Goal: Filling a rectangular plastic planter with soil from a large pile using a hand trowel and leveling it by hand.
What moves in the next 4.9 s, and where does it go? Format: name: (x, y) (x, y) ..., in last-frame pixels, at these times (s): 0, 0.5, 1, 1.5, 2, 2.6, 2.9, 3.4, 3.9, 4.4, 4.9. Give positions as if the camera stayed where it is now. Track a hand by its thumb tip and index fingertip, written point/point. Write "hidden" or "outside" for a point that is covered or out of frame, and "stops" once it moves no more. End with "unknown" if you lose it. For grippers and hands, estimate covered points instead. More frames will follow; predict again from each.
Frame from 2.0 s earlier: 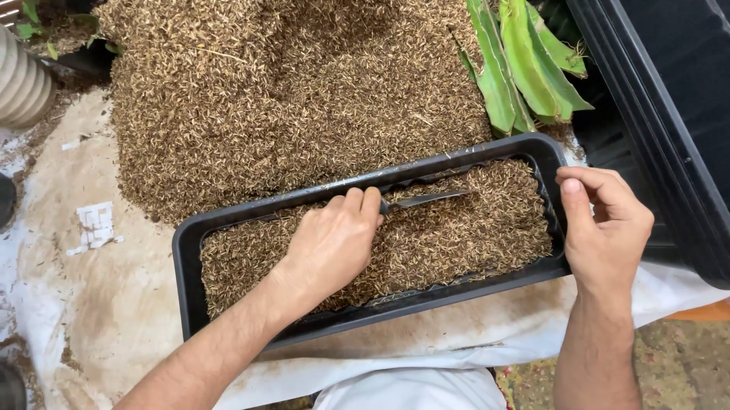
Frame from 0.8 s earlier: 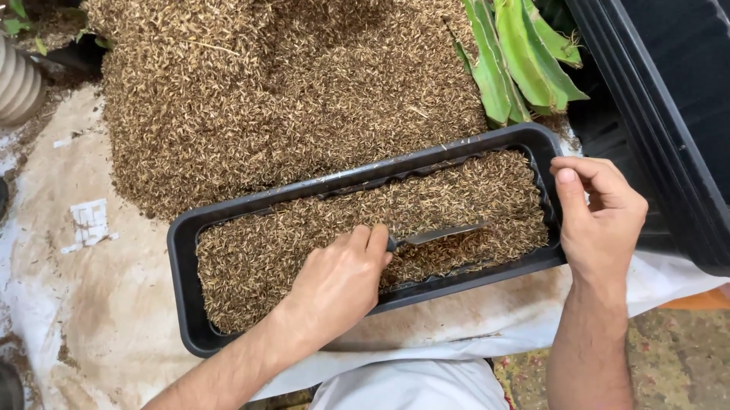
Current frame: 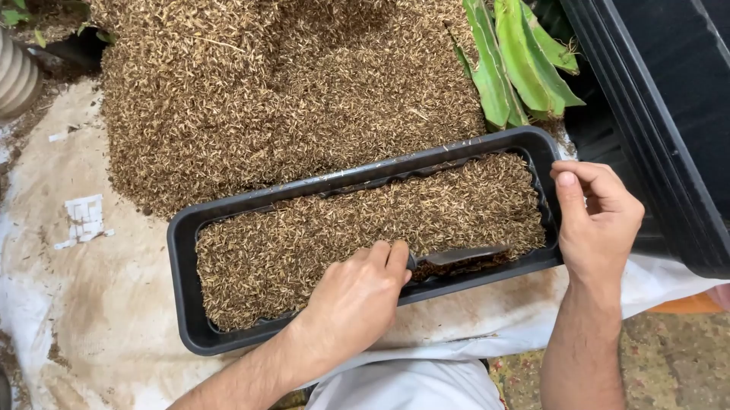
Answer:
black hand trowel: (422, 260) (433, 219) (487, 216) (547, 183) (561, 148) (536, 155) (533, 163) (558, 166) (516, 169) (521, 170) (507, 175)
black rectangular planter with soil: (370, 239) (361, 245) stops
left hand: (400, 271)/(395, 252) (391, 249)/(405, 227) (407, 235)/(406, 180) (279, 180)/(276, 163) (293, 185)/(284, 182) (298, 185)/(287, 189) (297, 185)/(288, 188) (291, 183)/(281, 193) stops
right hand: (564, 177)/(558, 166) (521, 216)/(524, 189) (460, 212)/(479, 209) (575, 176)/(593, 137) outside/(610, 124) (600, 133)/(577, 145) (583, 135)/(565, 172) (674, 130)/(663, 115) (573, 158)/(554, 157) (598, 140)/(577, 128) (566, 159)/(545, 155)

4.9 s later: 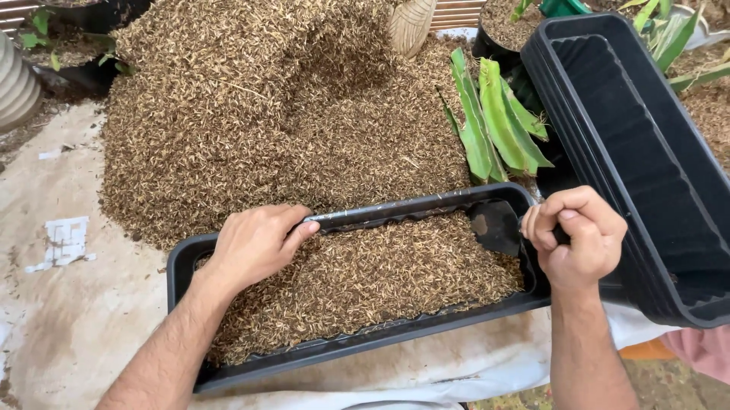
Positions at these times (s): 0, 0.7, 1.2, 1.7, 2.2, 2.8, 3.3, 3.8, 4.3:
black hand trowel: (519, 227) (505, 231) (533, 231) (489, 234) (498, 240) (488, 240) (464, 241) (496, 245) (440, 244)
left hand: (310, 221)/(298, 231) (311, 221)/(302, 225) (311, 220)/(302, 227) (313, 221)/(301, 229) (318, 219)/(297, 226) (326, 230)/(367, 204) (346, 234)/(356, 198) stops
right hand: (569, 217)/(553, 213) (545, 223)/(530, 225) (608, 221)/(587, 219) (521, 225)/(506, 230) (551, 235)/(534, 236) (538, 232)/(521, 233) (503, 239)/(491, 245) (555, 239)/(535, 237) (466, 236)/(448, 242)

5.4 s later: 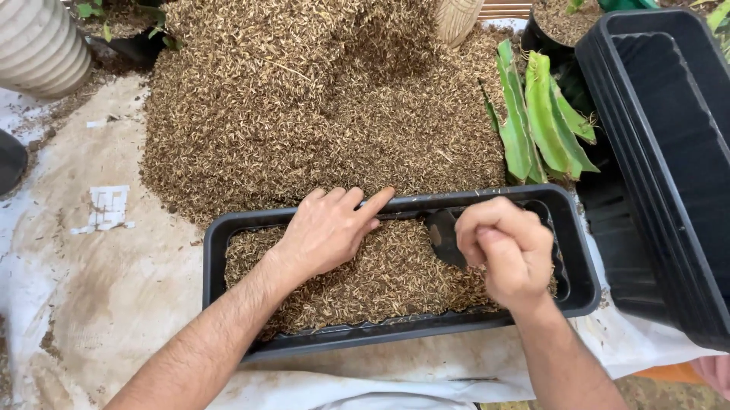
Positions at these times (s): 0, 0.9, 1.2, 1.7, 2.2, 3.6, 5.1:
black hand trowel: (457, 238) (448, 240) (470, 246) (428, 247) (474, 276) (453, 288) (502, 284)
right hand: (489, 234)/(465, 236) (493, 212)/(456, 208) (540, 211)/(506, 198) (468, 224)/(435, 219) (551, 250)/(530, 238) (482, 274)/(463, 271) (560, 281)/(540, 268)

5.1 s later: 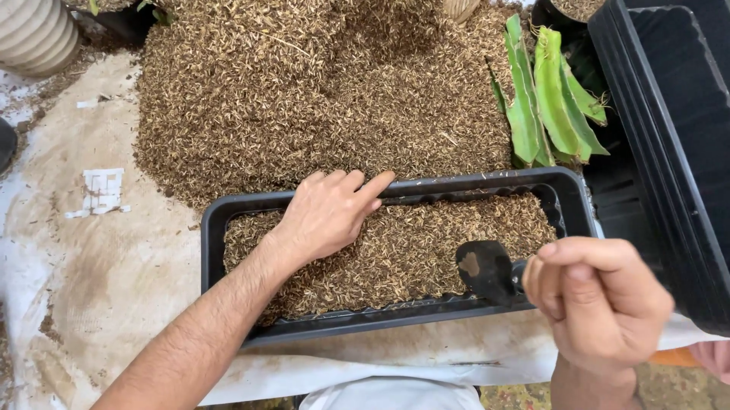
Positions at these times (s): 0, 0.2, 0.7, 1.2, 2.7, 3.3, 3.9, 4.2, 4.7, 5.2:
black hand trowel: (513, 274) (495, 275) (576, 284) (515, 270) (574, 267) (639, 264) (593, 257) (669, 259) (616, 255) (639, 236)
black rectangular planter with soil: (401, 255) (401, 259) (398, 258) (400, 258) (394, 257) (390, 255) (385, 254) (384, 256) (392, 256) (385, 258)
right hand: (576, 271)/(555, 258) (539, 264)/(523, 258) (711, 285)/(682, 267) (564, 250)/(545, 247) (625, 263)/(606, 249) outside (657, 246)/(650, 245) outside (690, 240)/(682, 238) outside

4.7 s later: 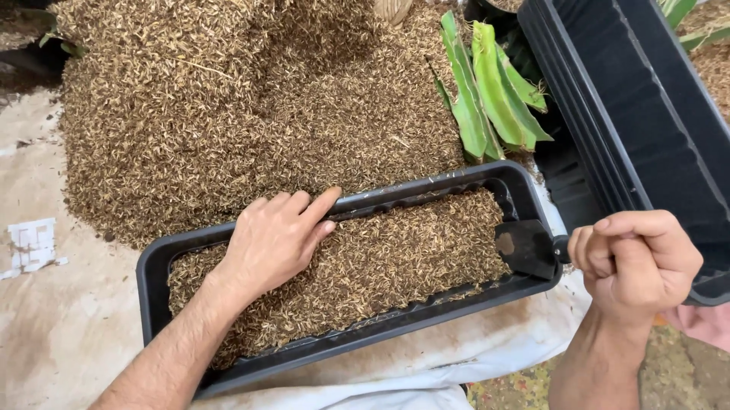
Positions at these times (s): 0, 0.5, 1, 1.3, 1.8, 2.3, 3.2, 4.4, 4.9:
black hand trowel: (555, 248) (571, 228) (534, 213) (581, 215) (527, 225) (570, 226) (553, 230) (501, 238) (496, 238)
right hand: (616, 225)/(608, 227) (663, 191)/(657, 192) (583, 185)/(575, 187) (670, 188)/(664, 184) (584, 196)/(579, 203) (665, 193)/(657, 189) (629, 200)/(621, 202) (558, 214)/(547, 217) (547, 211)/(535, 213)

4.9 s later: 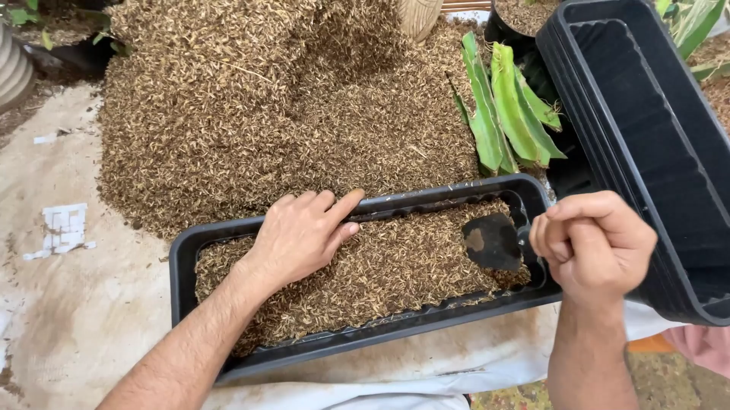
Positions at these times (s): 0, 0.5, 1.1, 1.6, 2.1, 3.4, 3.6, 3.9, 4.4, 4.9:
black hand trowel: (521, 240) (500, 247) (528, 254) (491, 249) (490, 257) (442, 257) (463, 270) (449, 268) (430, 274) (501, 271)
black rectangular planter with soil: (371, 274) (372, 272) (373, 274) (378, 271) (378, 272) (383, 270) (383, 273) (384, 272) (392, 271) (409, 275)
left hand: (352, 220)/(354, 190) (355, 220)/(355, 189) (355, 222)/(357, 190) (359, 221)/(361, 191) (358, 221)/(359, 191) (357, 223)/(357, 191) (356, 225)/(358, 192) (354, 224)/(356, 193) (326, 218)/(331, 203) (336, 217)/(325, 223)
right hand: (572, 217)/(562, 217) (539, 233)/(529, 234) (608, 232)/(604, 239) (526, 232)/(516, 236) (540, 235)/(533, 242) (469, 244)/(451, 249) (502, 247)/(485, 256) (490, 249)/(480, 257) (458, 246)/(436, 269) (580, 248)/(580, 268)

